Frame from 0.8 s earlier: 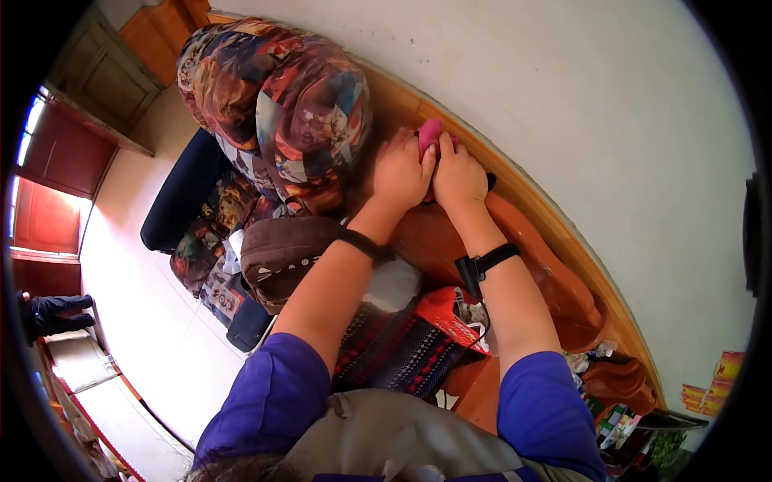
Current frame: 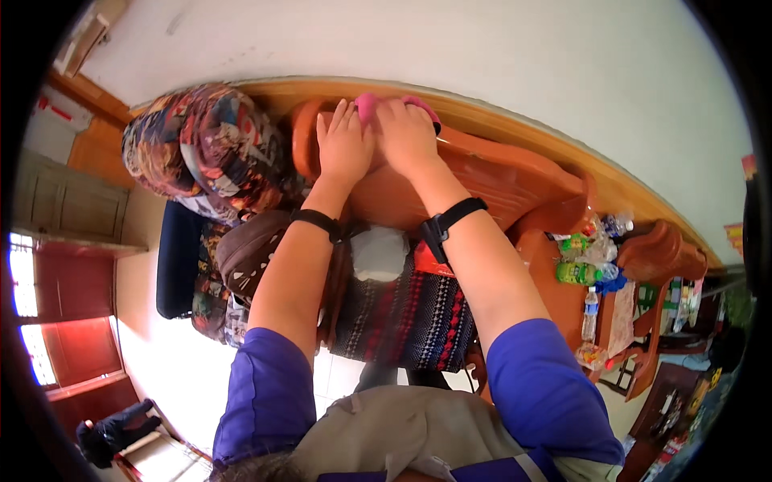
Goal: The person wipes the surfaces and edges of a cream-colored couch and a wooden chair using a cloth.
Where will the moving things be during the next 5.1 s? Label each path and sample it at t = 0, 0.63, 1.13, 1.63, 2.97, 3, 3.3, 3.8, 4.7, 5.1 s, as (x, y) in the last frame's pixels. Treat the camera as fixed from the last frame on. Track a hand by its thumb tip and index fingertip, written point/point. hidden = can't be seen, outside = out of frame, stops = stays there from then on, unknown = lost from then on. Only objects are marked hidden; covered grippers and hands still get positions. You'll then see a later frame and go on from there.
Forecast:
pink cleaning cloth with black trim: (388, 112) (555, 174) (550, 188) (569, 185) (572, 209) (571, 203) (561, 179) (574, 210) (567, 184) (556, 234)
left hand: (370, 127)/(359, 108) (542, 178)/(543, 157) (528, 197)/(537, 182) (551, 211)/(552, 201) (557, 224)/(572, 206) (559, 217)/(574, 199) (571, 177)/(567, 159) (563, 213)/(576, 202) (577, 178)/(572, 165) (546, 237)/(557, 222)
right hand: (382, 126)/(385, 105) (556, 195)/(562, 174) (548, 207)/(551, 202) (558, 209)/(581, 193) (567, 219)/(574, 207) (568, 213)/(575, 199) (575, 171)/(569, 169) (566, 220)/(568, 214) (572, 180)/(565, 178) (545, 240)/(547, 232)

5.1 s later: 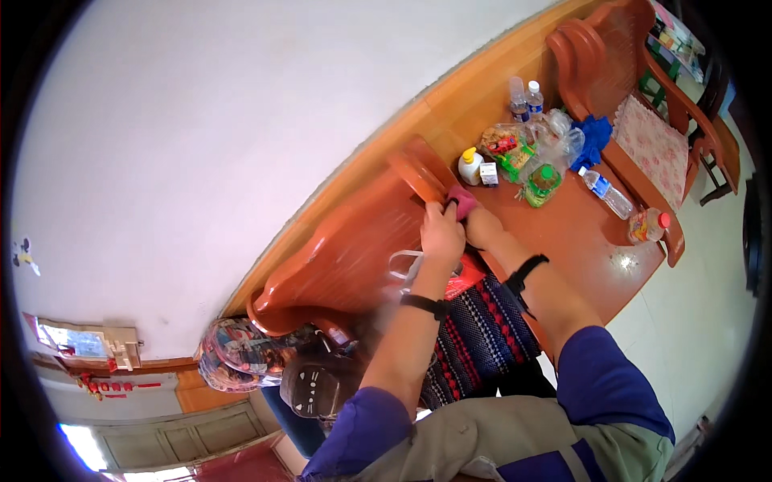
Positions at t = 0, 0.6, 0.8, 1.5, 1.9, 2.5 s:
pink cleaning cloth with black trim: (461, 202) (407, 194) (371, 214) (297, 279) (291, 277) (294, 284)
left hand: (450, 219)/(444, 199) (397, 217)/(384, 201) (377, 235)/(364, 223) (305, 292)/(301, 293) (313, 276)/(312, 274) (311, 282)/(306, 282)
right hand: (458, 219)/(459, 206) (400, 177)/(394, 173) (374, 204)/(359, 200) (292, 281)/(277, 283) (299, 287)/(286, 289) (287, 288)/(284, 292)

